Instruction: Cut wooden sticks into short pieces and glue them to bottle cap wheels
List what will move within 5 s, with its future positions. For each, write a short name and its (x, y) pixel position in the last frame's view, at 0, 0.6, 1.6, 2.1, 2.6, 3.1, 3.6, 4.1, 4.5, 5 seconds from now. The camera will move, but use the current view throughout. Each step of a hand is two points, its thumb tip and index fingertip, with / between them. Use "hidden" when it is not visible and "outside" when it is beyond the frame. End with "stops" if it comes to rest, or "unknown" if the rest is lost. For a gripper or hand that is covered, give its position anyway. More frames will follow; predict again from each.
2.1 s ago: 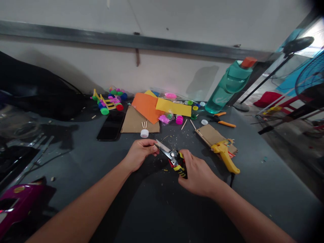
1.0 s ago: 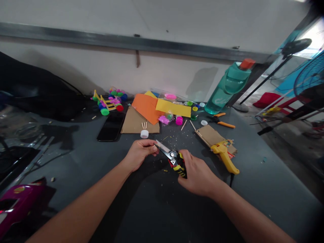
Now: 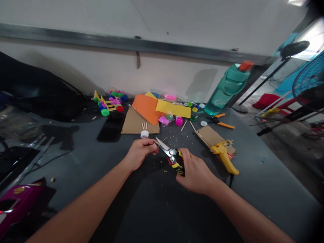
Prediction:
yellow and black snips: (174, 159) (174, 157) (173, 156) (172, 156) (172, 156) (171, 156) (171, 156) (171, 156) (171, 157) (182, 147)
right hand: (181, 172)/(178, 157) (181, 171)/(178, 155) (180, 170)/(178, 156) (179, 169)/(177, 155) (178, 170)/(177, 157) (178, 169)/(176, 156) (176, 169)/(176, 153) (176, 171)/(176, 156) (177, 171)/(177, 159) (183, 159)/(185, 143)

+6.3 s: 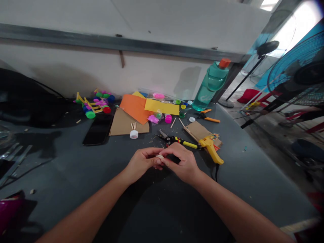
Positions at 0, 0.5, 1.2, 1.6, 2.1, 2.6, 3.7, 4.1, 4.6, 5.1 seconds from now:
short flat wooden stick: (159, 157) (160, 154) (161, 150) (160, 151) (160, 152) (160, 153) (159, 153) (162, 149) (160, 154) (147, 151)
left hand: (163, 161)/(166, 152) (160, 155)/(158, 153) (156, 149)/(158, 155) (159, 153)/(157, 157) (154, 149)/(157, 158) (156, 150)/(158, 157) (156, 150)/(157, 157) (140, 140)/(142, 142) (133, 139)/(130, 129) (129, 141)/(132, 129)
right hand: (163, 158)/(161, 157) (164, 155)/(163, 152) (169, 152)/(165, 149) (168, 153)/(164, 149) (167, 153)/(163, 150) (167, 153)/(163, 150) (165, 153)/(164, 152) (169, 150)/(166, 148) (167, 153)/(162, 153) (151, 147)/(147, 149)

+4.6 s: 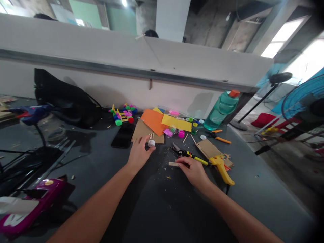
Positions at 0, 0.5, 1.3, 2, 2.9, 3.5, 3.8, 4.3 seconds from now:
short flat wooden stick: (173, 164) (161, 159) stops
magenta bottle cap wheel: (181, 134) (181, 134) (181, 134) (181, 134) (175, 143) (163, 166) stops
left hand: (152, 146)/(150, 137) (148, 148)/(151, 138) (196, 152)/(193, 133) (154, 140)/(162, 133) (152, 154)/(150, 162) (162, 171)/(165, 159) (160, 161)/(162, 157) (164, 162)/(163, 160)
right hand: (180, 163)/(176, 162) (166, 156)/(163, 158) unknown

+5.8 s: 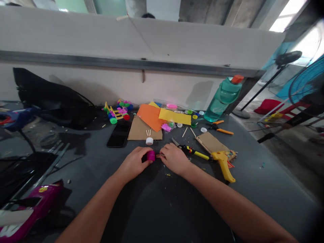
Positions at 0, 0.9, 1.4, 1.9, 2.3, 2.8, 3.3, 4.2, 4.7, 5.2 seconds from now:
yellow hot glue gun: (222, 160) (222, 160) (222, 160) (222, 160) (222, 160) (222, 160) (222, 160) (234, 158) (174, 154) (178, 154)
left hand: (151, 160)/(153, 151) (154, 161)/(157, 153) (154, 161)/(157, 152) (154, 162)/(157, 152) (155, 161)/(160, 154) (153, 159)/(158, 151) (155, 160)/(156, 150) (156, 161)/(156, 150) (152, 160)/(152, 151) (150, 160)/(155, 150)
right hand: (162, 156)/(162, 156) (162, 157)/(162, 156) (162, 157)/(162, 156) (162, 157)/(162, 156) (160, 156)/(161, 154) (162, 156)/(159, 153) (164, 157)/(164, 154) (231, 162)/(238, 164) (173, 156)/(166, 160) (175, 157)/(169, 163)

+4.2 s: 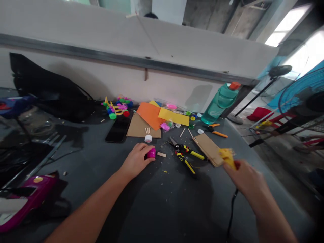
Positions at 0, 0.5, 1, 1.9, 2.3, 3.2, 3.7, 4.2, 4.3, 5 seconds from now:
magenta bottle cap wheel: (151, 154) (149, 153) (149, 152) (148, 152) stops
yellow hot glue gun: (227, 158) (173, 151) (176, 151) stops
left hand: (154, 157)/(155, 147) (150, 156)/(151, 148) (149, 156)/(154, 147) (147, 155)/(151, 147) (147, 155)/(150, 147) (148, 154)/(152, 146) stops
right hand: (225, 162)/(231, 164) (171, 153)/(165, 156) (174, 154)/(167, 160) stops

